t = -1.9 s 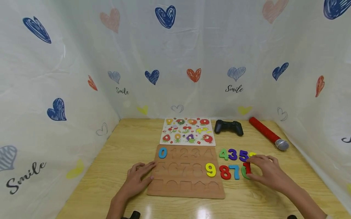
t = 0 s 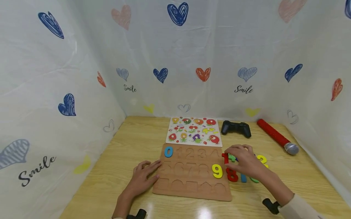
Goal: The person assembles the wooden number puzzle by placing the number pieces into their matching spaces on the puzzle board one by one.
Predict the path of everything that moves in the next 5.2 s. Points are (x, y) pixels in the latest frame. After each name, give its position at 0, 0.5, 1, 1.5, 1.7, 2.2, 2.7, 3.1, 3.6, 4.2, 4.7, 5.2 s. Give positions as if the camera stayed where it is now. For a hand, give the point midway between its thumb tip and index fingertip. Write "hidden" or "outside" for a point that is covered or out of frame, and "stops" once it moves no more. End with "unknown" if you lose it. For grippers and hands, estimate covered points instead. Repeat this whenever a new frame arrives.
red number 1 piece: (225, 158) (218, 156) (211, 155) (206, 154) (203, 154) (198, 153) (193, 153) (190, 153) (186, 153) (182, 152) (180, 152) (179, 151)
right hand: (224, 162) (216, 161) (210, 159) (204, 158) (200, 158) (195, 157) (191, 157) (187, 157) (183, 156) (179, 155) (177, 155) (176, 154)

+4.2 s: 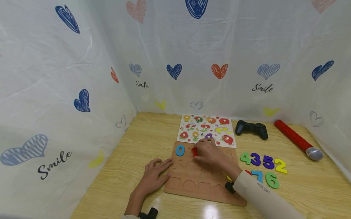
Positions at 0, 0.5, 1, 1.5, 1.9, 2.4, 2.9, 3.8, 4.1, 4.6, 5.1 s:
right hand: (192, 155) (189, 155) (188, 154) (188, 154) (194, 155) (209, 158) (219, 162) (240, 164) (246, 165) (259, 166) (269, 166)

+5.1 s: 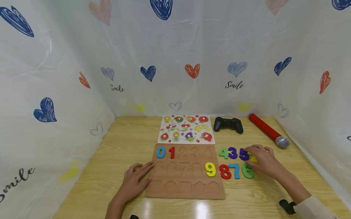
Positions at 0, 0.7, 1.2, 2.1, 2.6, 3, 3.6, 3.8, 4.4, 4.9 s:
yellow number 2 piece: (254, 158) (255, 156) (254, 156) (250, 154) (243, 153) (237, 152) (230, 152) (227, 153) (220, 153) (214, 152)
right hand: (244, 159) (253, 159) (253, 159) (249, 157) (242, 155) (236, 154) (229, 155) (226, 155) (218, 156) (212, 156)

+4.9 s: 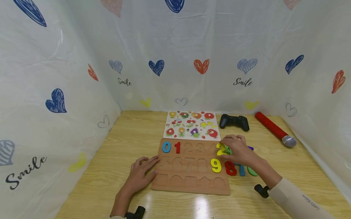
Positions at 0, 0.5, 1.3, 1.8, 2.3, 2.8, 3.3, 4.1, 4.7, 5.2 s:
yellow number 2 piece: (221, 149) (216, 150) (207, 149) (203, 148) (198, 148) (193, 148) (190, 148) stops
right hand: (219, 153) (212, 153) (204, 152) (199, 151) (194, 152) (189, 151) (187, 150) (185, 150) (192, 150) (205, 153)

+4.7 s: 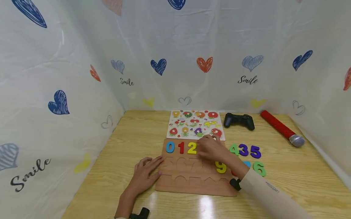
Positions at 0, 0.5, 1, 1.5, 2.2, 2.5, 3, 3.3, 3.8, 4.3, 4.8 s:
right hand: (195, 151) (209, 153) (218, 155) (228, 155) (237, 155) (239, 154) (242, 153) (243, 153) (243, 152) (243, 152) (236, 152)

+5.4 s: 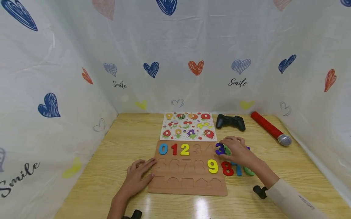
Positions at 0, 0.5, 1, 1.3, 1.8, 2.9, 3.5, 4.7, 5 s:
purple number 3 piece: (220, 149) (216, 149) (210, 148) (208, 148) (204, 148) (199, 149) stops
right hand: (219, 152) (214, 151) (208, 151) (206, 151) (202, 151) (196, 151) (195, 151) (213, 150) (217, 150)

